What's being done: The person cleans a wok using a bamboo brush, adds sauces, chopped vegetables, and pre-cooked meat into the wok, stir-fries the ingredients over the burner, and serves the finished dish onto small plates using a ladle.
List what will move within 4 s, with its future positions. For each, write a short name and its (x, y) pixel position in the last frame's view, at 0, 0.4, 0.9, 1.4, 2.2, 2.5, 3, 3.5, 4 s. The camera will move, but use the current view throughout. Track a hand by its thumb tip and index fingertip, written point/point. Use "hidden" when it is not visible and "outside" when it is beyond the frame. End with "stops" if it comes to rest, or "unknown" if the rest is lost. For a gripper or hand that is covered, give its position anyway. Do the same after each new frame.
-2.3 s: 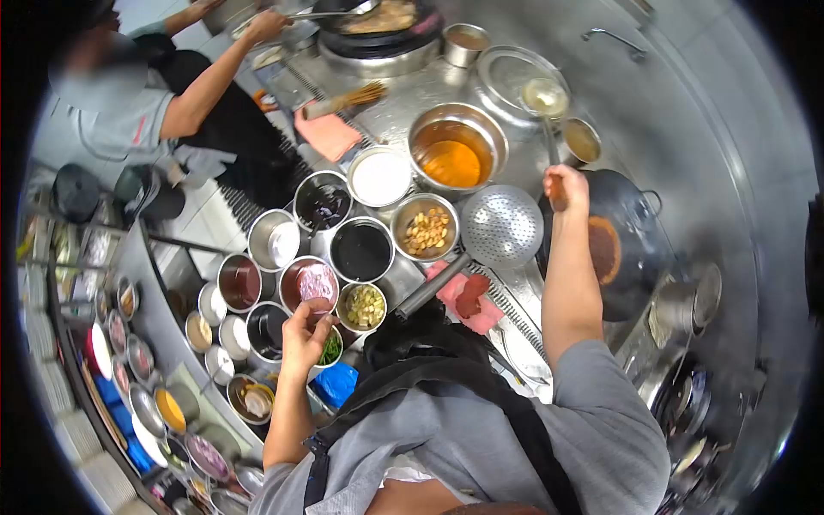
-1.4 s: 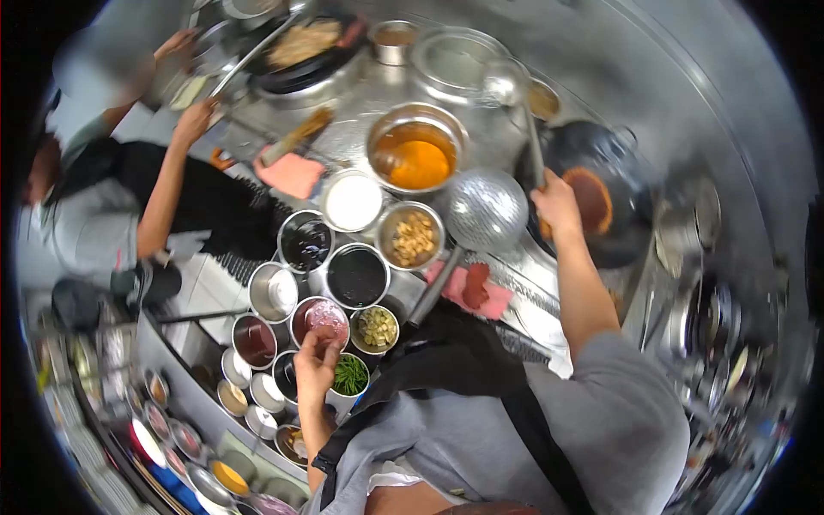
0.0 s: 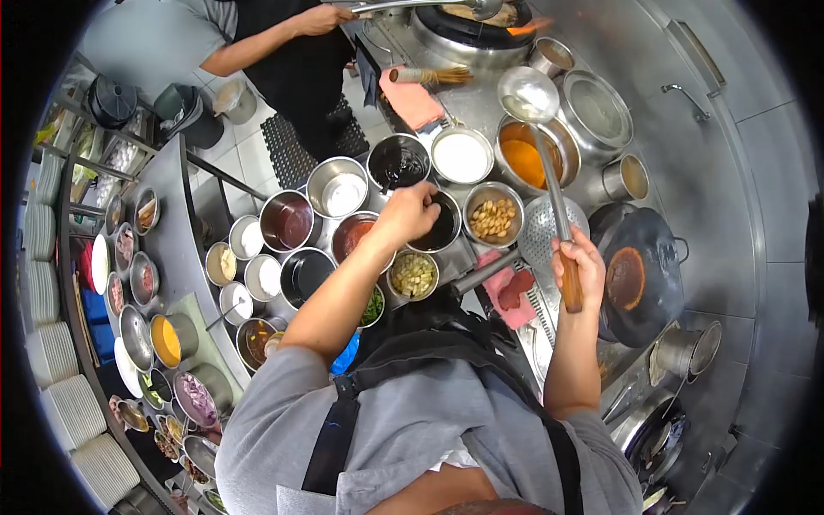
long steel ladle with wooden handle: (548, 174) (518, 196) (490, 210) (514, 211) (501, 218) (495, 217) (495, 209) (502, 213) (498, 215)
left hand: (436, 207)/(433, 193) (431, 177)/(429, 176) (435, 174)/(439, 180) (438, 173)/(441, 170) stops
right hand: (568, 244)/(563, 222) (514, 294)/(528, 262) (493, 294)/(506, 259) (549, 290)/(546, 255) (510, 302)/(520, 261) (502, 302)/(514, 260) (509, 294)/(516, 254) (528, 303)/(533, 260) (510, 297)/(519, 257)

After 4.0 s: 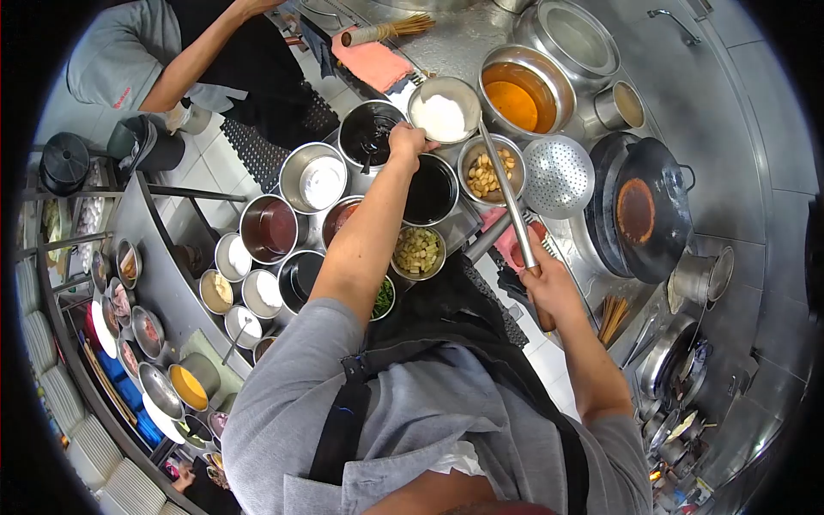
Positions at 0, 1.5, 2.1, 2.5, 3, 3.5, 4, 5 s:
long steel ladle with wooden handle: (502, 178) (502, 176) (509, 153) (503, 166) (502, 173) (506, 177) (551, 202) (671, 285)
left hand: (422, 135)/(421, 130) (422, 134)/(419, 132) (424, 133)/(421, 131) (424, 133)/(421, 132) (422, 135)/(420, 133) (413, 153)/(413, 151) (449, 178)/(446, 173) (525, 337)/(519, 333)
right hand: (530, 267)/(535, 223) (530, 267)/(532, 221) (542, 265)/(546, 220) (531, 266)/(534, 220) (529, 263)/(530, 219) (534, 272)/(534, 226) (580, 287)/(564, 248) (656, 329)/(664, 312)

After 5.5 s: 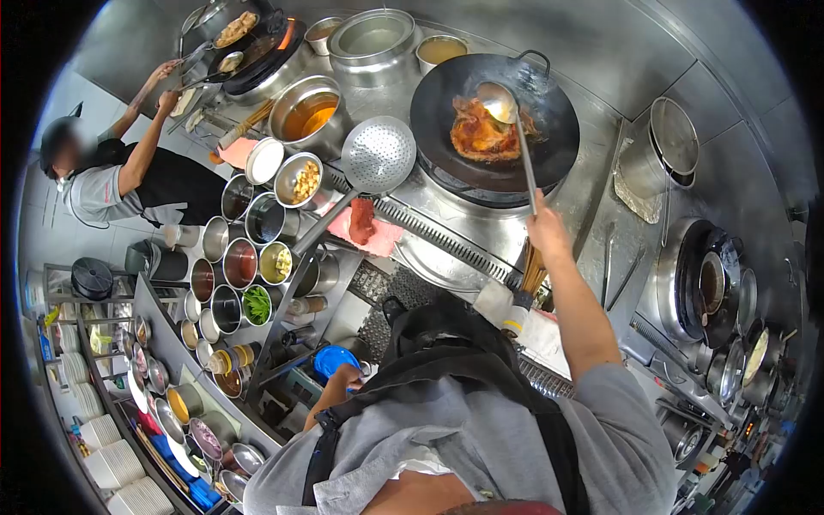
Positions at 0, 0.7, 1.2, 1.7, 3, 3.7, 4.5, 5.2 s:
long steel ladle with wooden handle: (527, 154) (540, 159) (513, 170) (525, 179) hidden (529, 189) (588, 204) (548, 172)
small steel vegetable bowl: hidden hidden hidden hidden (291, 494) (295, 299) (486, 88) (372, 162)
left hand: (361, 378)/(360, 377) (364, 338)/(366, 342) (357, 362)/(354, 361) (360, 341)/(365, 345) (302, 503)/(306, 501) (290, 328)/(283, 330) (470, 105)/(468, 101) (358, 187)/(353, 186)
right hand: (530, 216)/(540, 191) (545, 226)/(552, 196) (525, 230)/(528, 201) (544, 242)/(547, 213) (457, 282)/(457, 256) (550, 248)/(549, 224) (618, 285)/(614, 253) (578, 239)/(576, 209)

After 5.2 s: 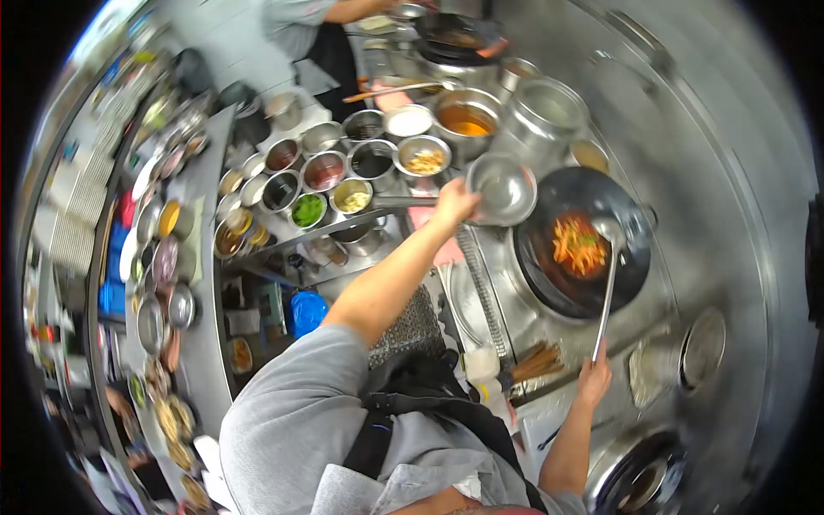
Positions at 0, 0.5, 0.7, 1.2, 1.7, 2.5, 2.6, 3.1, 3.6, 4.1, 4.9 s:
small steel vegetable bowl: (500, 189) (230, 373) (213, 392) (179, 383) stops
steel meat bowl: (180, 453) (180, 453) (180, 453) (180, 453) (181, 452) (163, 447) (165, 447) (184, 422) (197, 381) (326, 331) (609, 330)
steel meat bowl: (194, 489) (194, 489) (194, 489) (194, 489) (194, 489) (194, 489) (194, 489) (202, 491) (191, 489) (173, 414) (517, 199)
left hand: (476, 197)/(472, 193) (228, 396)/(222, 395) (214, 413)/(211, 413) (174, 468)/(175, 466) (189, 463)/(192, 463) (173, 470)/(171, 471) (175, 468)/(172, 470) (215, 507)/(220, 510) (197, 497)/(194, 496) (174, 441)/(168, 441) (484, 194)/(479, 181)
right hand: (589, 362)/(605, 339) (421, 315)/(414, 300) (290, 326)/(283, 316) (222, 346)/(216, 343) (211, 352)/(205, 346) (162, 413)/(162, 410) (158, 421)/(164, 419) (181, 401)/(184, 403) (210, 371)/(217, 373) (366, 340)/(369, 346) (614, 368)/(609, 367)

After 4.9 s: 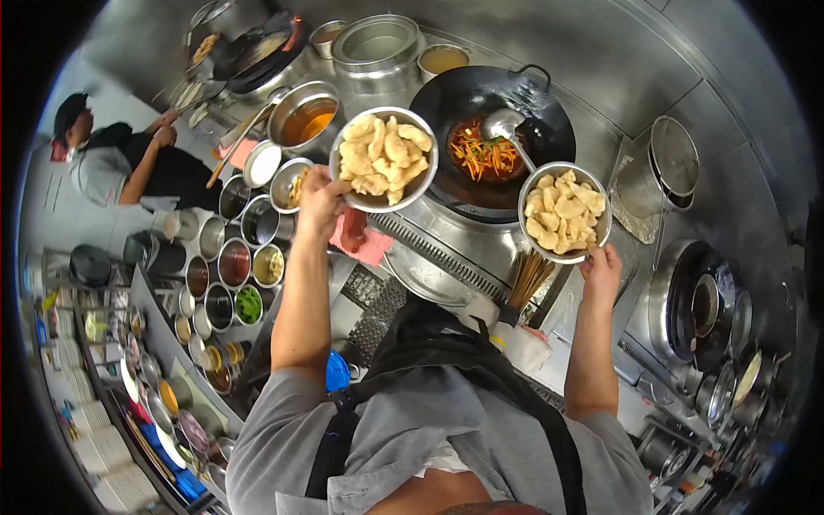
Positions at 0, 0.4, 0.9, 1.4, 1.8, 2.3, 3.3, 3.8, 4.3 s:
small steel vegetable bowl: (278, 500) (278, 500) (278, 500) (278, 500) (278, 500) (278, 500) (278, 500) (282, 501) (241, 458)
steel meat bowl: (564, 212) (547, 221) (512, 158) (528, 123) (530, 126) (376, 313) outside outside hidden
steel meat bowl: (384, 158) (406, 140) (445, 112) (455, 74) (428, 91) (367, 316) outside outside hidden
left hand: (348, 182)/(335, 174) (370, 152)/(361, 140) (427, 119)/(421, 104) (438, 86)/(436, 83) (398, 95)/(397, 92) (341, 327)/(338, 311) outside (293, 502)/(298, 502) (250, 466)/(249, 465)
right hand: (594, 243)/(589, 245) (574, 253)/(569, 251) (535, 182)/(541, 188) (543, 157)/(547, 161) (551, 156)/(555, 162) (409, 299)/(406, 306) (325, 425)/(326, 418) (376, 379)/(384, 376) (419, 373)/(429, 368)

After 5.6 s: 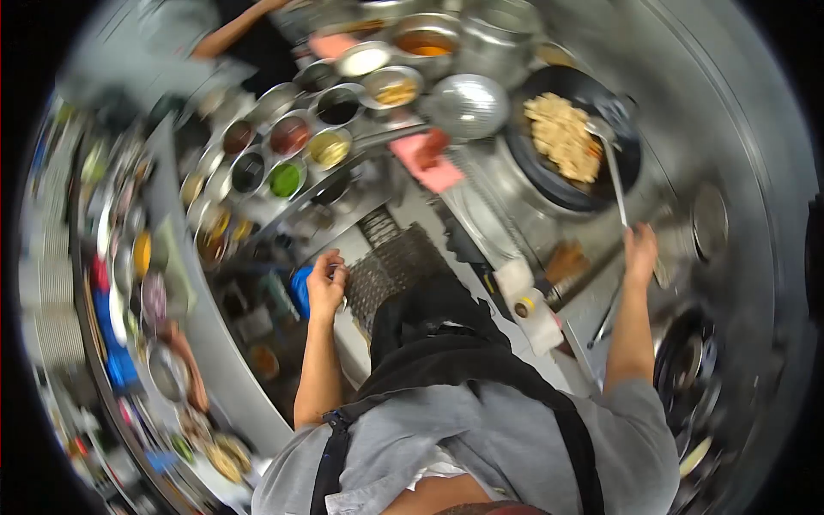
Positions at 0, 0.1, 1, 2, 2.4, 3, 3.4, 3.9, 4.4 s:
long steel ladle with wooden handle: (615, 180) (618, 182) (589, 180) (613, 200) (596, 228) (590, 225) (586, 241) (583, 204) (616, 244)
black wok: (573, 134) (573, 134) (573, 134) (576, 138) (574, 138) (575, 138) (557, 138) (545, 154) (551, 150)
small dark red cloth: (431, 147) (431, 147) (437, 145) (526, 140) (507, 136) (529, 147) (508, 149) (481, 181) (487, 174)
left hand: (342, 268)/(338, 254) (374, 227)/(372, 214) (437, 152)/(431, 134) (538, 143)/(537, 139) (521, 126)/(524, 134) (540, 145)/(540, 148) (523, 150)/(527, 143) (493, 179)/(500, 171) (499, 172)/(502, 166)
right hand: (629, 229)/(642, 226) (630, 237)/(646, 231) (567, 267)/(580, 253) (598, 294)/(614, 274) (582, 323)/(599, 305) (567, 315)/(585, 301) (585, 346)/(603, 325) (560, 290)/(574, 281) (551, 331)/(556, 331)

